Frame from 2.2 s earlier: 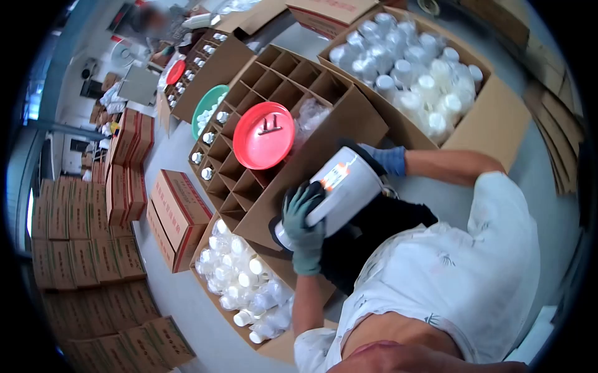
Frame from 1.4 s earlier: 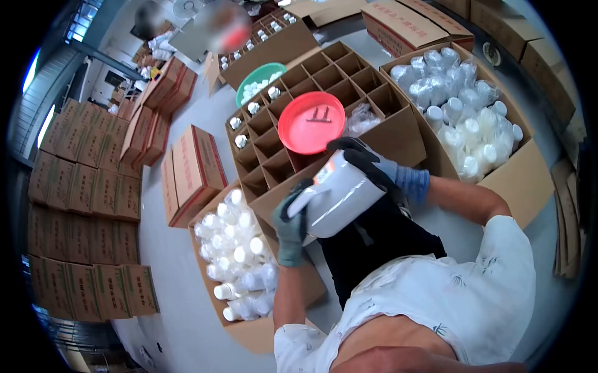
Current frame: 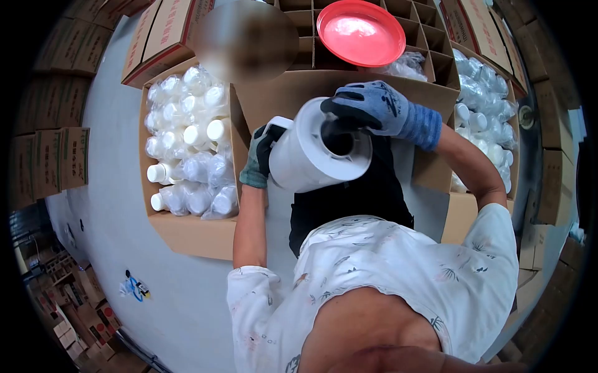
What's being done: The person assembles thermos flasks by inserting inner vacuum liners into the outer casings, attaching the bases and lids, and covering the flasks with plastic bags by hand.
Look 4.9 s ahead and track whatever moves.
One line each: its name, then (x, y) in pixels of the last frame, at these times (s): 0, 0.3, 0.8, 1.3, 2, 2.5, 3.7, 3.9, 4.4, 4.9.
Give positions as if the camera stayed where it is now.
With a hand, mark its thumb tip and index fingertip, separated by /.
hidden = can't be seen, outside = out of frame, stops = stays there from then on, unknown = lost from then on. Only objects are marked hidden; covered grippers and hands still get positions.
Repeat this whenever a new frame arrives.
lavender-grey thermos flask: (313, 151) (317, 144) (323, 161) (346, 177) (346, 177) (347, 180) (341, 184) stops
black two-pronged metal key: (335, 126) (351, 111) (381, 21) (372, 33) stops
clear plastic bag: hidden hidden hidden hidden hidden (466, 149) (396, 19) (349, 18) (301, 91) (308, 109)
left hand: (277, 132)/(285, 127) (273, 141)/(278, 130) (330, 153)/(349, 143) (319, 180)/(306, 154) (265, 137)/(262, 123) (384, 135)/(376, 111) (399, 120)/(381, 45) (369, 59)/(348, 27) (258, 80)/(272, 76) (293, 151)/(293, 136)
right hand: (354, 126)/(326, 109) (355, 112)/(346, 83) (383, 28)/(383, 27) (431, 106)/(426, 99) (400, 141)/(400, 136) (477, 130)/(476, 131) outside outside (349, 61)/(343, 41) (349, 119)/(347, 97)

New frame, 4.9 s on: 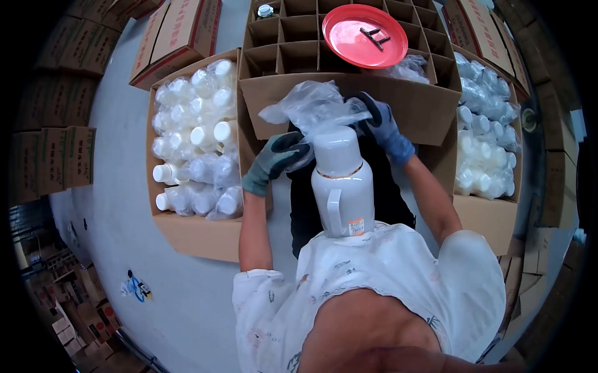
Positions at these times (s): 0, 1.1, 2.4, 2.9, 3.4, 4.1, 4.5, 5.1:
lavender-grey thermos flask: (343, 186) (187, 194) (178, 174) stops
clear plastic bag: (313, 110) (182, 198) (178, 173) stops
cream thermos casing with handle: (174, 200) (174, 200) (174, 200) (162, 196) (173, 206) (303, 130) (329, 165) (342, 176)
cream cup lid: (163, 201) (163, 201) (141, 198) (231, 86) (346, 24) (349, 31) stops
cream thermos base with black plug: hidden hidden hidden hidden hidden (316, 81) (333, 120) (342, 143)
left hand: (298, 150)/(299, 135) (197, 219)/(199, 206) (144, 194)/(136, 209) (145, 171)/(135, 173) (159, 190)/(153, 196) (289, 197)/(294, 182) (293, 129)/(301, 117) (262, 149)/(281, 143)
right hand: (353, 119)/(351, 97) (250, 208)/(237, 202) (249, 155)/(247, 146) (233, 108)/(226, 97) (343, 42)/(338, 25) (331, 103)/(327, 85) (334, 161)/(338, 142) (375, 141)/(366, 128)

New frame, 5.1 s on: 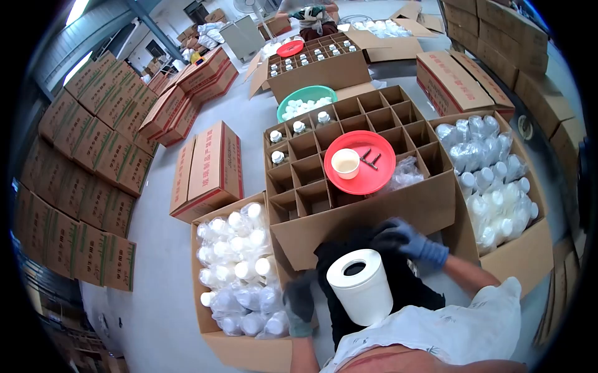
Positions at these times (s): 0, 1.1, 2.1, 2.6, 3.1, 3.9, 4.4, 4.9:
cream thermos casing with handle: (363, 291) (363, 291) (363, 291) (363, 291) (363, 291) (363, 291) (334, 299) (331, 278)
cream thermos base with black plug: (354, 269) (330, 231) (375, 198) (371, 152) stops
silver vacuum liner with white stopper: (323, 119) (323, 119) (323, 119) (323, 119) (310, 106) (317, 257) (359, 295) (339, 257)
left hand: (296, 284)/(310, 278) (317, 223)/(325, 212) (354, 217)/(370, 210) (335, 198)/(332, 180) (327, 191)/(321, 174) (310, 264)/(283, 230) (333, 316)/(309, 302) (342, 303)/(331, 289)
right hand: (379, 259)/(370, 252) (331, 238)/(315, 215) (365, 172)/(353, 170) (322, 118)/(324, 111) (309, 96)/(306, 84) (376, 236)/(371, 227) (362, 315)/(344, 268) (338, 288)/(325, 239)

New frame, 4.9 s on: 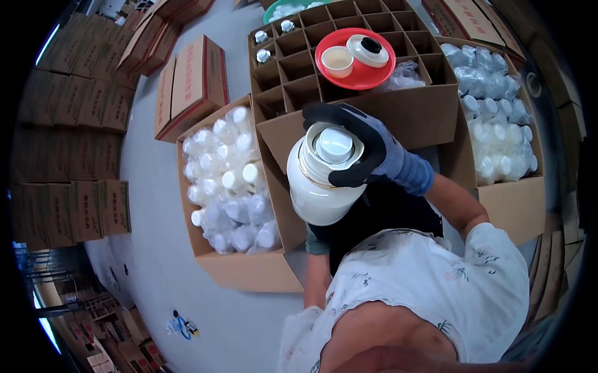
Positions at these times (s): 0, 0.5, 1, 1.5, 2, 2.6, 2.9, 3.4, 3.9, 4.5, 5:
cream thermos casing with handle: (322, 179) (327, 169) (333, 156) (332, 132) (313, 120) (299, 123) (340, 167) (367, 191) stops
cream thermos base with black plug: (368, 50) (368, 50) (368, 50) (368, 50) (368, 50) (368, 50) (368, 50) (368, 50) (364, 38) (350, 76) (340, 95)
silver vacuum liner with white stopper: (332, 151) (368, 146) (394, 147) (382, 110) (333, 90) (345, 106) (349, 121) (355, 145) (360, 167) stops
left hand: (335, 211)/(322, 195) (313, 198)/(304, 183) (280, 178)/(285, 169) (311, 159)/(312, 150) (321, 144)/(321, 135) (285, 153)/(283, 138) (312, 144)/(311, 137) (366, 157)/(357, 160) (350, 111)/(345, 111) (366, 117)/(361, 78) (342, 113)/(333, 82)
right hand: (332, 179)/(314, 113) (367, 167)/(369, 115) (393, 161)/(401, 103) (381, 114)/(362, 32) (283, 93)/(275, 53) (321, 127)/(320, 61) (369, 212)/(378, 192) (434, 37)/(432, 22) (369, 46)/(358, 27) (359, 81)/(342, 70) (356, 106)/(325, 92)

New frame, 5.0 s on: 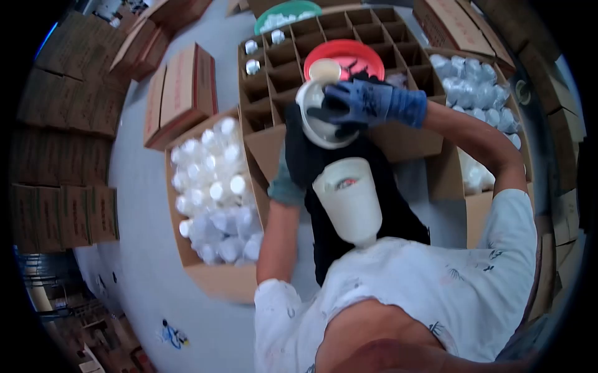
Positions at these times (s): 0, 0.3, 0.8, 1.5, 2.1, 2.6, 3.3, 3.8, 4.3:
cream thermos casing with handle: (350, 203) (350, 203) (350, 203) (360, 214) (378, 222) (383, 189) (353, 169) (357, 173) (306, 178)
cream thermos base with black plug: (327, 112) (288, 89) (322, 153) (352, 188) (399, 194) (412, 168) (387, 145) (387, 145) (311, 149)
left hand: (328, 132)/(320, 100) (313, 104)/(297, 77) (328, 180)/(327, 149) (351, 201)/(350, 175) (355, 203)/(365, 200) (352, 183)/(359, 169) (317, 166)/(321, 153) (308, 164)/(310, 154) (270, 181)/(273, 172)
right hand: (343, 123)/(312, 110) (303, 95)/(295, 68) (339, 128)/(339, 125) (338, 172)/(331, 173) (405, 206)/(389, 184) (411, 154)/(395, 135) (386, 144)/(367, 121) (385, 129)/(371, 104) (349, 76)/(347, 66)

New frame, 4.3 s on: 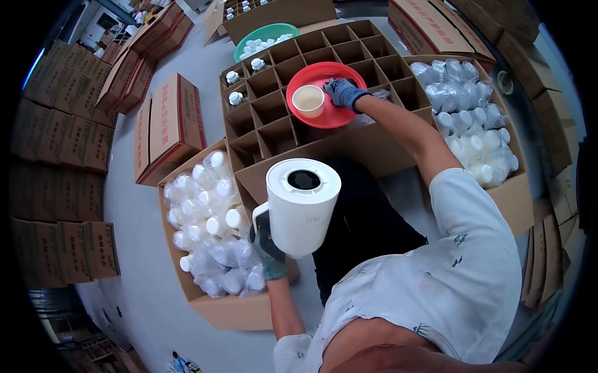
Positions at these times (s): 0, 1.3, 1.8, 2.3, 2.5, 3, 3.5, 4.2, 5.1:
black two-pronged metal key: (327, 89) (351, 152) (344, 85) (346, 96) stops
cream thermos casing with handle: (301, 211) (331, 203) (272, 190) (242, 164) (246, 157) (298, 150) (342, 213) (350, 242) (350, 242)
cream cup lid: (308, 101) (308, 101) (308, 101) (301, 100) (302, 135) (355, 197) (303, 160) (328, 204) (328, 204)
cream thermos base with black plug: (303, 181) (352, 168) (250, 154) (207, 173) (208, 171) (254, 120) (349, 254) hidden hidden
clear plastic bag: hidden hidden hidden hidden hidden hidden hidden (193, 234) (247, 149)
left hand: (265, 219)/(267, 208) (294, 205)/(293, 193) (259, 214)/(264, 197) (249, 183)/(263, 165) (259, 177)/(268, 159) (291, 192)/(275, 180) (334, 204)/(322, 167) (204, 233)/(199, 238) (248, 201)/(226, 172)
right hand: (332, 99)/(329, 88) (354, 158)/(348, 143) (344, 94)/(345, 92) (309, 118)/(302, 81) (312, 150)/(292, 110) (323, 201)/(308, 182) (362, 124)/(353, 116) (356, 142)/(350, 137) (248, 95)/(242, 103)

